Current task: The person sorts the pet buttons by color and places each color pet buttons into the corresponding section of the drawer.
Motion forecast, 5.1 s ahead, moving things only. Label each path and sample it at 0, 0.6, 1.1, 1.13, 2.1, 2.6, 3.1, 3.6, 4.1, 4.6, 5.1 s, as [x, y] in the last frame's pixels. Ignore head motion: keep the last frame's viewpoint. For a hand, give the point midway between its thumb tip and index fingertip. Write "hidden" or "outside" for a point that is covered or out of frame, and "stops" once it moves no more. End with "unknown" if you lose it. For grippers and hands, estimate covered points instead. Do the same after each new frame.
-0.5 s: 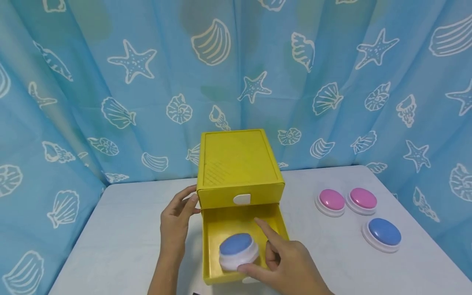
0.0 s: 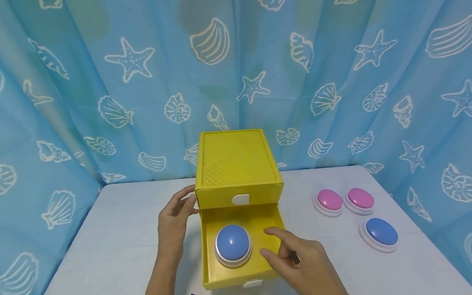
blue pet button: [380, 234] [380, 234] [380, 234] [380, 234] [382, 229] [372, 226] [348, 223] [330, 221] [312, 223] [283, 226] [268, 245]
right hand: [264, 240] [324, 226] [357, 220] [359, 221] [381, 228] [372, 226] [349, 223] [330, 222] [311, 221] [284, 225] [283, 241]

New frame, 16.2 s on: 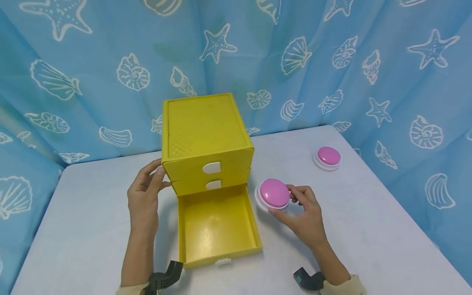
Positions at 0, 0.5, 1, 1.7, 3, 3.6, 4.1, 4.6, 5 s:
pink pet button: [273, 195] [247, 211] [225, 224] [206, 234] stops
pink pet button: [327, 157] [327, 157] [327, 157] [327, 157] [330, 158] [329, 157] [326, 161] [306, 176] [288, 186]
right hand: [279, 197] [256, 213] [234, 225] [240, 217] [326, 158] [331, 160] [327, 162] [308, 177] [292, 188]

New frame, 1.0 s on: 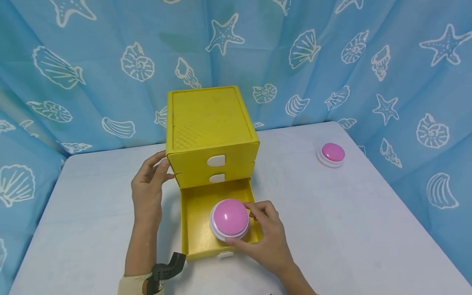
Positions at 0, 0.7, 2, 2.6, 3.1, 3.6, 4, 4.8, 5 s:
pink pet button: [230, 220] [219, 230] stops
pink pet button: [332, 154] [332, 154] [337, 155] [335, 155] [334, 159] [314, 174] [297, 184] [275, 207] [269, 214]
right hand: [238, 221] [243, 213] [331, 155] [336, 157] [332, 159] [313, 174] [296, 185] [269, 207] [263, 213]

